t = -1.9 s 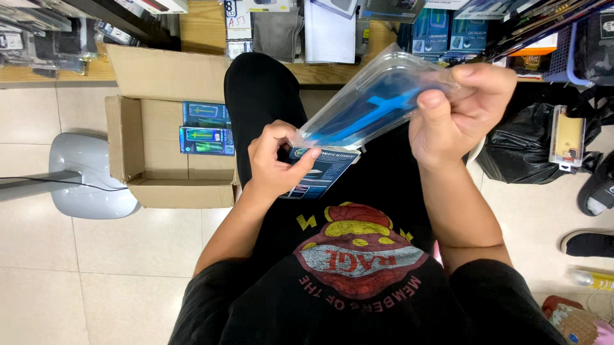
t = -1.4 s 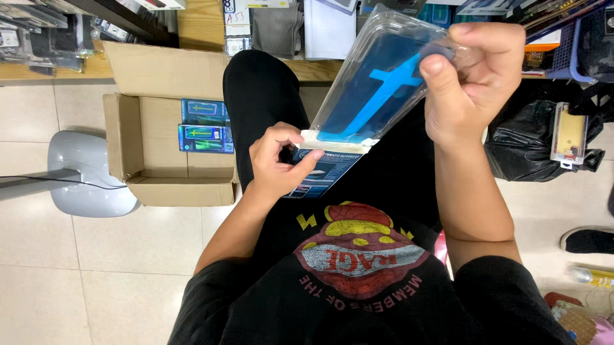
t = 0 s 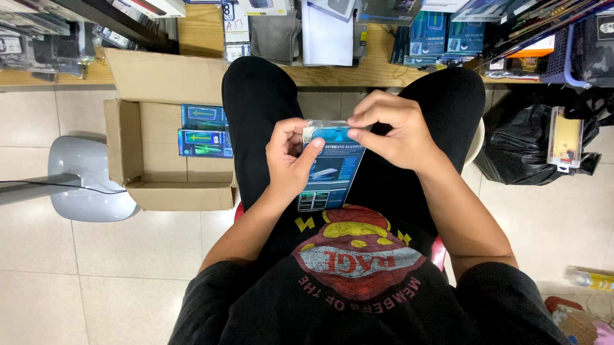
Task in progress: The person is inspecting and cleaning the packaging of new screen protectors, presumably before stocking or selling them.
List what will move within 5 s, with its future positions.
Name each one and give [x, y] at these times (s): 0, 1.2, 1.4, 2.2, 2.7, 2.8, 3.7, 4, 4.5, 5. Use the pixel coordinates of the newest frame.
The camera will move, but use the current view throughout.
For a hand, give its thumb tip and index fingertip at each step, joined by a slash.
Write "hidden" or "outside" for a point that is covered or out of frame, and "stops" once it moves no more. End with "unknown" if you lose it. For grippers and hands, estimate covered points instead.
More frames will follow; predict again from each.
blue screen protector box: [328, 172] [323, 169] [322, 170] [326, 176] [327, 179] [327, 179] [326, 174] [335, 159] [282, 126] [260, 116]
left hand: [319, 138]/[305, 126] [307, 135]/[294, 136] [308, 133]/[299, 138] [317, 146]/[319, 141] [332, 157]/[327, 149] [333, 157]/[327, 148] [328, 145]/[324, 139] [344, 147]/[325, 112] [252, 108]/[280, 57] [222, 97]/[260, 50]
right hand: [348, 130]/[351, 129] [345, 145]/[342, 128] [350, 140]/[342, 127] [358, 149]/[357, 141] [356, 156]/[357, 149] [352, 158]/[355, 149] [347, 151]/[347, 140] [354, 130]/[357, 116] [353, 86]/[347, 81] [370, 51]/[377, 46]

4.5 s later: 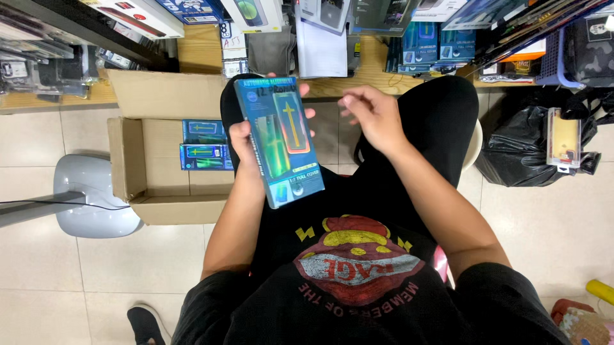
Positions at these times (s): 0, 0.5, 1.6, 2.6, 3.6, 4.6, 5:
blue screen protector box: [279, 141] [258, 131] [256, 115] [253, 117] [252, 111] [175, 170] [206, 186]
blue screen protector box: [420, 42] [420, 42] hidden hidden [409, 61] [320, 93] [289, 93]
left hand: [249, 126]/[275, 75] [220, 115]/[256, 69] [214, 106]/[249, 69] [215, 104]/[249, 68] [215, 100]/[249, 65] [160, 180]/[160, 181] [199, 193]/[198, 197]
right hand: [347, 99]/[341, 94] [364, 63]/[371, 57] [356, 57]/[365, 67] [354, 50]/[360, 48] [403, 88]/[387, 87] [348, 124]/[350, 124] [327, 135]/[326, 131]

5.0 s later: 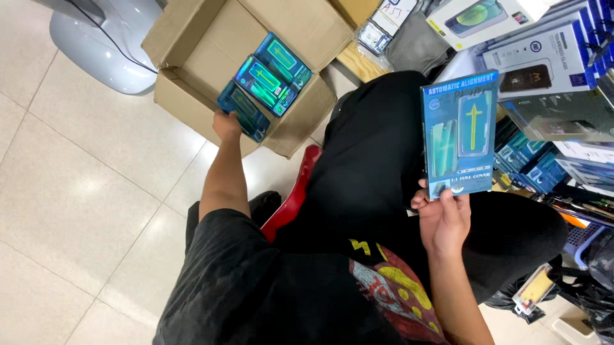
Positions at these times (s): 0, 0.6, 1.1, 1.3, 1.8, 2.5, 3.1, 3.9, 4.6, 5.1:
blue screen protector box: [460, 135] [433, 133] [437, 124] [458, 106] [446, 123] [448, 140] [412, 168] [475, 232] stops
gray cleaning cloth: [418, 45] [418, 45] [418, 45] [418, 45] [418, 45] [418, 45] [470, 165] [479, 239] [495, 280] [490, 274]
left hand: [232, 111]/[228, 113] [250, 122]/[243, 106] [277, 124]/[271, 120] [298, 99]/[299, 92] [371, 111]/[430, 75] [382, 112]/[442, 115] [386, 123]/[393, 118] [444, 234]/[471, 206] [483, 264]/[489, 266] [457, 261]/[471, 251]
right hand: [447, 192]/[444, 184] [432, 194]/[428, 185] [431, 189]/[428, 180] [431, 175]/[429, 168] [445, 125]/[425, 130] [391, 75]/[389, 84] [503, 168]/[510, 168] [513, 251]/[537, 243] [545, 286]/[544, 276] [542, 278]/[540, 268]

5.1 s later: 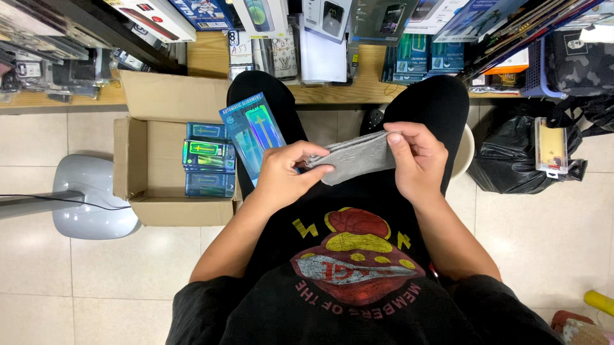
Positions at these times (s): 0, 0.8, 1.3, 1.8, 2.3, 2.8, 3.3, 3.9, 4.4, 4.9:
blue screen protector box: [255, 136] [255, 136] [255, 136] [260, 146] [309, 163] [309, 103] [286, 118] [319, 194] [289, 99] [320, 168]
gray cleaning cloth: [355, 157] [335, 158] [350, 159] [356, 142] [326, 108] [322, 148] [360, 143] [333, 122] [321, 163] [337, 118]
left hand: [329, 167]/[325, 152] [296, 153]/[295, 123] [336, 143]/[324, 136] [251, 139]/[233, 135] [304, 142]/[306, 116] [266, 112]/[317, 93] [257, 102]/[259, 60] [283, 112]/[325, 98] [245, 82]/[294, 60] [285, 114]/[300, 80]
right hand: [391, 131]/[386, 125] [355, 172]/[351, 148] [426, 131]/[354, 120] [378, 136]/[362, 131] [307, 156]/[299, 113] [302, 200]/[285, 169] [388, 133]/[366, 124] [301, 184]/[289, 141] [315, 206]/[292, 176] [336, 177]/[313, 129]

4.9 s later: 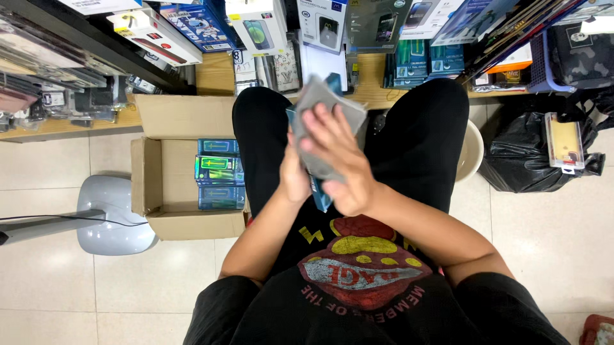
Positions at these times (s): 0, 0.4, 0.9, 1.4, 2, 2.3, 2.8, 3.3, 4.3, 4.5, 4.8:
blue screen protector box: [315, 172] [309, 164] [302, 153] [245, 105] [323, 205] [326, 190] [320, 174] [304, 151] [315, 151] [286, 129] [271, 114]
gray cleaning cloth: [328, 125] [330, 106] [323, 108] [327, 166] [346, 157] [352, 154] [364, 131] [342, 141] [354, 131] [343, 158] [350, 174]
left hand: [281, 124]/[295, 91] [285, 146]/[306, 110] [270, 123]/[314, 107] [196, 103]/[224, 55] [313, 229]/[329, 164] [317, 226]/[333, 163] [289, 206]/[322, 145] [255, 127]/[298, 112] [270, 121]/[307, 119] [240, 113]/[273, 97] [221, 105]/[247, 78]
right hand: [332, 181]/[308, 136] [311, 152]/[304, 108] [303, 164]/[293, 119] [333, 177]/[323, 155] [382, 229]/[324, 178] [365, 197]/[337, 144] [379, 134]/[349, 103] [344, 159]/[331, 118] [359, 138]/[351, 95] [343, 167]/[336, 129] [349, 177]/[340, 145]

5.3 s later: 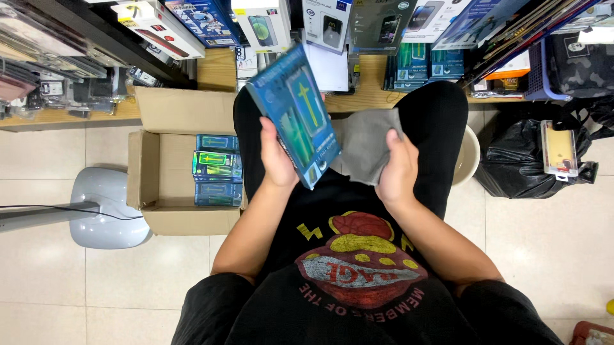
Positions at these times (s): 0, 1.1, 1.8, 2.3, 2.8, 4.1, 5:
blue screen protector box: [294, 117] [335, 188] [295, 106] [324, 145] [292, 104] [292, 119] [318, 132]
gray cleaning cloth: [367, 144] [332, 126] [319, 173] [362, 122] [315, 178] [324, 179] [367, 130]
left hand: [265, 114]/[297, 87] [290, 113]/[335, 101] [260, 98]/[306, 83] [297, 132]/[331, 113] [258, 108]/[305, 89] [237, 110]/[270, 88] [326, 133]/[295, 91]
right hand: [388, 135]/[376, 125] [309, 189]/[300, 126] [317, 198]/[294, 179] [362, 143]/[353, 92] [313, 215]/[289, 185] [316, 212]/[305, 178] [371, 148]/[368, 111]

